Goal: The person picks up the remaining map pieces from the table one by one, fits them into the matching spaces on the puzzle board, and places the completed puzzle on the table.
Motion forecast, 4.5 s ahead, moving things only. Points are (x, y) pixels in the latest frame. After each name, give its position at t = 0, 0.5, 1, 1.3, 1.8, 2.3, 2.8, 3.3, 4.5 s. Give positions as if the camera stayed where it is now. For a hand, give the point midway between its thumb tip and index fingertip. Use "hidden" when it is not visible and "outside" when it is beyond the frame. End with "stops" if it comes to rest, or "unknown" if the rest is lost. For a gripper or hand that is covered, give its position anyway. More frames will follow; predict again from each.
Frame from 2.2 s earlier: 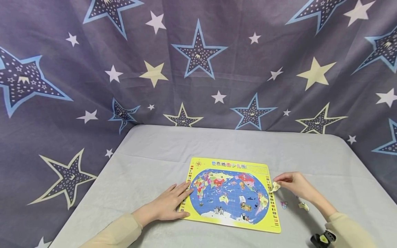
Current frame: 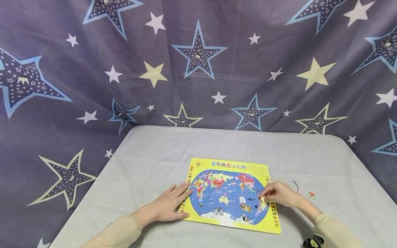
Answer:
right hand: (257, 197) (257, 201) (258, 203) (259, 203) (259, 204) (260, 203) (272, 191) (279, 185) (280, 186)

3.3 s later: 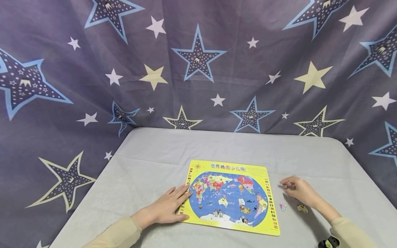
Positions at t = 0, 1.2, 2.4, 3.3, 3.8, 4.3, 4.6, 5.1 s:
small pink map piece: (285, 187) (285, 187) (284, 186) (283, 187) (282, 189) (280, 188) (276, 188) (267, 190)
right hand: (278, 186) (279, 187) (278, 187) (278, 188) (276, 187) (274, 186) (270, 186) (262, 188)

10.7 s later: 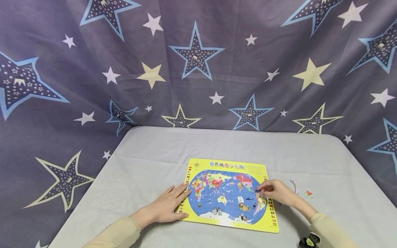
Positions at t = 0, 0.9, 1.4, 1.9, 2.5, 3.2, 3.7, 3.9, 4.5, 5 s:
right hand: (254, 191) (272, 184) (284, 182) (288, 184) (288, 186) stops

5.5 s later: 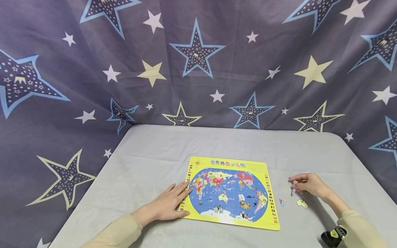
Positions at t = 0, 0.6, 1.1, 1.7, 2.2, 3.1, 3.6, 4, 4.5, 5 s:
long thin purple map piece: (293, 187) (287, 188) (281, 189) (274, 191) (267, 193) (260, 199) stops
right hand: (285, 183) (279, 182) (276, 184) (269, 182) (261, 187) (253, 194) (253, 195) stops

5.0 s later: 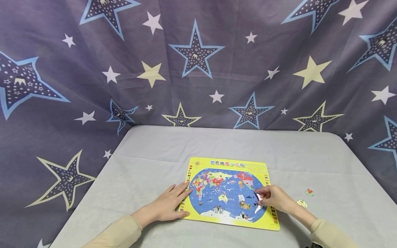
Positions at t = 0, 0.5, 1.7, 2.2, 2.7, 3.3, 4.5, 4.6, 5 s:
right hand: (251, 197) (251, 197) (253, 200) (253, 199) (254, 198) (259, 197) (278, 193) (280, 193) (279, 198)

